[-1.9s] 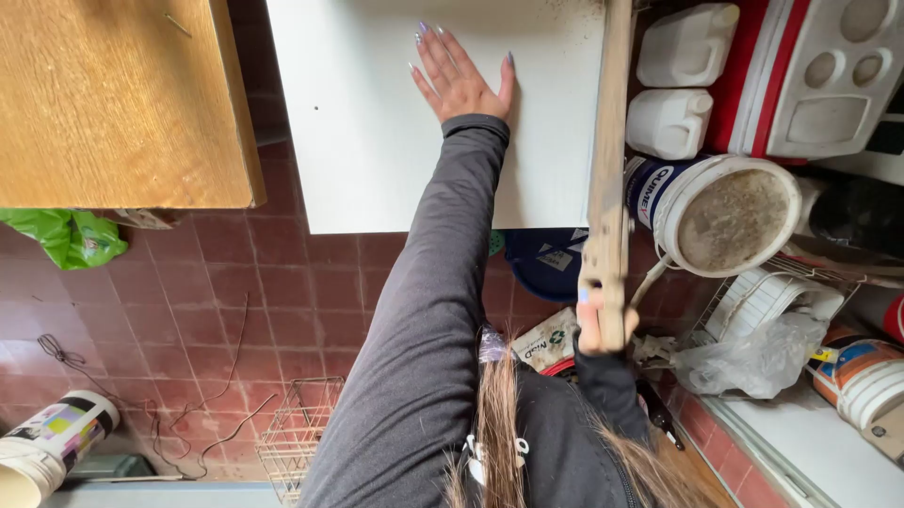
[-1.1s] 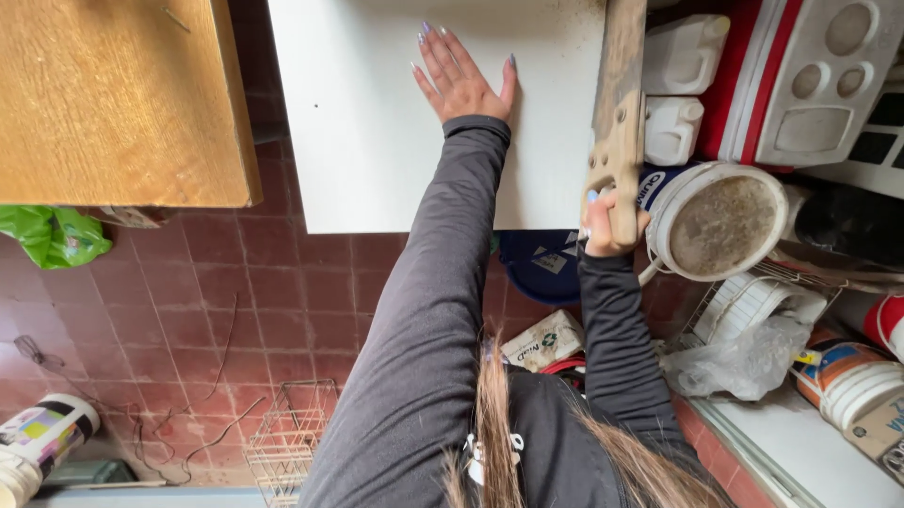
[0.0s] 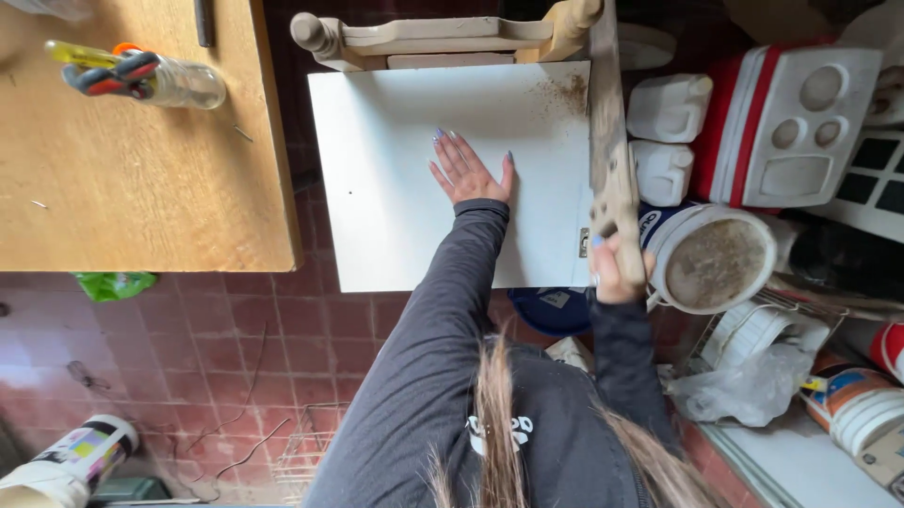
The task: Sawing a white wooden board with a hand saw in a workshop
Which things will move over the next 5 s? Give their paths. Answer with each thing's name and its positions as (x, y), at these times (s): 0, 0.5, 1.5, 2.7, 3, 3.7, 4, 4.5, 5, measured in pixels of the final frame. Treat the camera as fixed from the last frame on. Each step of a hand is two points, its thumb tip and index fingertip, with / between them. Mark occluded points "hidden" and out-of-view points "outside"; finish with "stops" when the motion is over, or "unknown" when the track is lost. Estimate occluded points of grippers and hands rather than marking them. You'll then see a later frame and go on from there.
hand saw with wooden handle: (609, 127) (605, 129) (609, 131) (603, 189) (592, 143) (596, 224) (604, 195) (599, 195) (605, 213)
right hand: (602, 234)/(602, 246) (601, 233)/(598, 244) (604, 234)/(622, 209) (602, 321)/(603, 319) (581, 255)/(578, 279) (586, 347)/(578, 353) (588, 294)/(580, 298) (595, 293)/(587, 304) (592, 307)/(582, 306)

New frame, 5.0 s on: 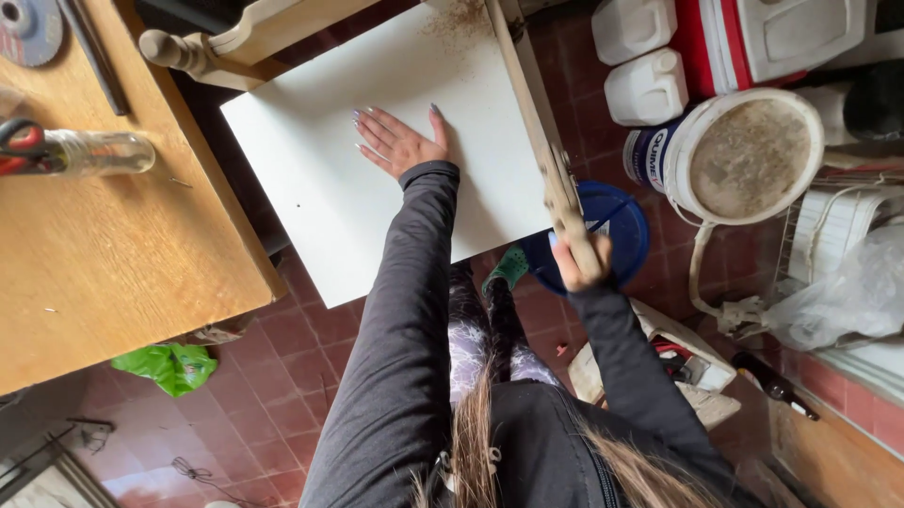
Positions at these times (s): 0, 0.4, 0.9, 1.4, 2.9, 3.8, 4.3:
hand saw with wooden handle: (534, 120) (536, 112) (539, 144) (548, 154) (551, 129) (524, 76) (519, 90)
right hand: (560, 230)/(553, 234) (564, 254)/(561, 256) (572, 269)/(570, 274) (587, 285)/(586, 290) (598, 287)/(600, 289) (586, 240)/(582, 254) (562, 257)/(559, 266)

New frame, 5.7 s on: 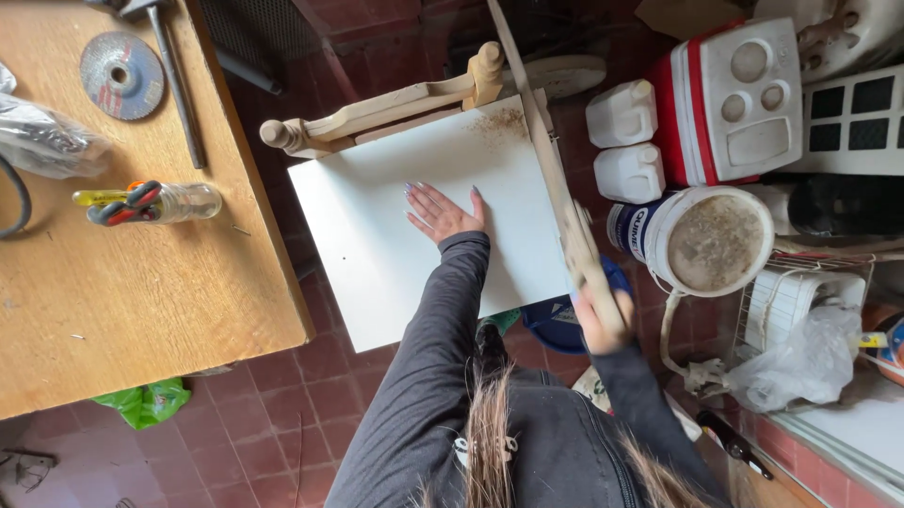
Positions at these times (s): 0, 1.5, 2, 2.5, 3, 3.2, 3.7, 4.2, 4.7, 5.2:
hand saw with wooden handle: (554, 176) (564, 219) (552, 218) (556, 231) (559, 239) (565, 248) (567, 255) (566, 256) (564, 237) (567, 217)
right hand: (594, 289)/(588, 290) (589, 327)/(583, 333) (580, 327)/(573, 334) (585, 327)/(584, 344) (586, 329)/(583, 336) (592, 350)/(589, 359) (601, 362)/(597, 369) (597, 365)/(594, 371) (594, 341)/(587, 348) (600, 325)/(587, 336)

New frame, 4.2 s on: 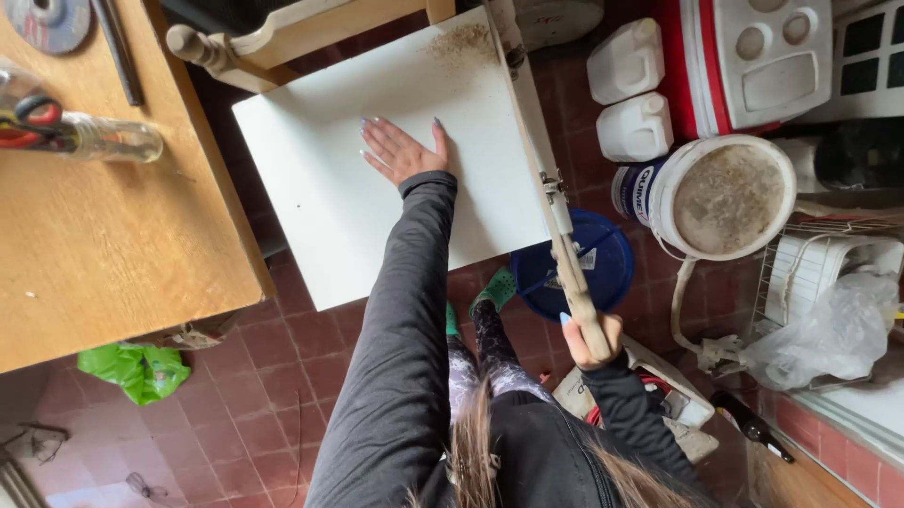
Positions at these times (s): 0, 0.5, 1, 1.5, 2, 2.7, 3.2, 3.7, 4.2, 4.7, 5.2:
hand saw with wooden handle: (541, 190) (533, 161) (536, 137) (543, 182) (553, 195) (550, 183) (554, 203) (541, 193) (534, 182) (542, 183) (541, 214)
right hand: (575, 314)/(574, 323) (566, 281)/(562, 293) (575, 264)/(563, 280) (587, 306)/(580, 319) (588, 322)/(584, 334) (577, 308)/(571, 313) (594, 332)/(588, 342) (577, 316)/(573, 320) (570, 297)/(563, 309) (570, 297)/(566, 303) (578, 341)/(574, 350)

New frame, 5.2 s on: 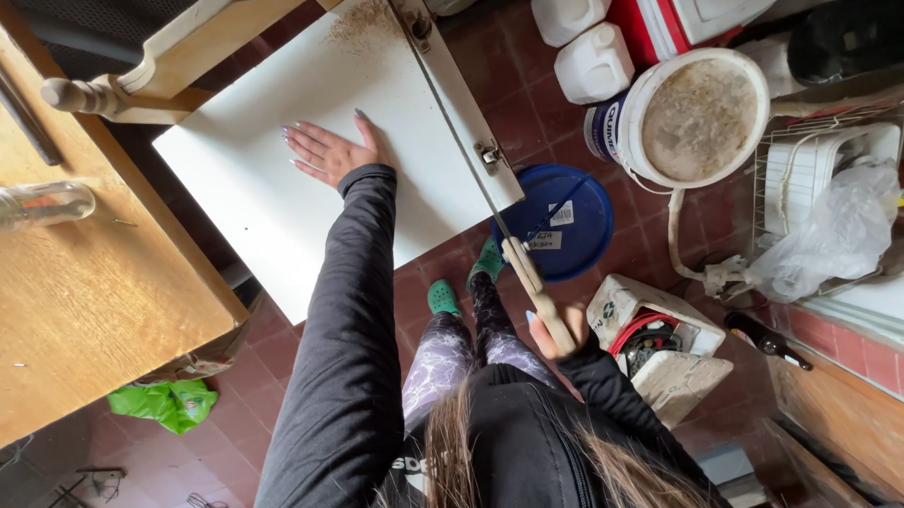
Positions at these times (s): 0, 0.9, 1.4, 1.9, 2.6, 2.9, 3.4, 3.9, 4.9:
hand saw with wooden handle: (480, 189) (496, 167) (495, 178) (483, 178) (459, 121) (472, 151) (445, 124) (450, 163) (448, 135)
right hand: (539, 311)/(540, 319) (581, 290)/(572, 315) (561, 293)/(553, 312) (532, 286)/(536, 296) (522, 232)/(521, 252) (530, 271)/(527, 277) (505, 256)/(507, 262) (511, 274)/(516, 286) (498, 284)/(510, 295)

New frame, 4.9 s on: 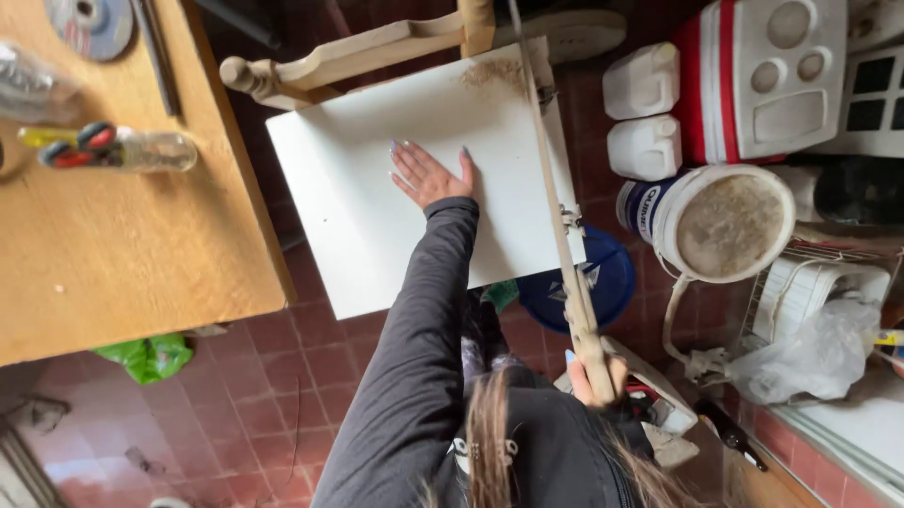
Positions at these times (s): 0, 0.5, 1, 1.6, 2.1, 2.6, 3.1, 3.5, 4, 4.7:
hand saw with wooden handle: (554, 209) (559, 207) (577, 246) (566, 220) (568, 216) (566, 189) (579, 192) (564, 143) (563, 158) (557, 164)
right hand: (568, 352)/(570, 362) (565, 337)/(559, 339) (625, 403)/(603, 411) (591, 366)/(589, 369) (599, 313)/(600, 312) (597, 317)/(595, 320) (606, 314)/(607, 317) (611, 263)/(615, 267) (581, 284)/(587, 292) (579, 283)/(576, 294)

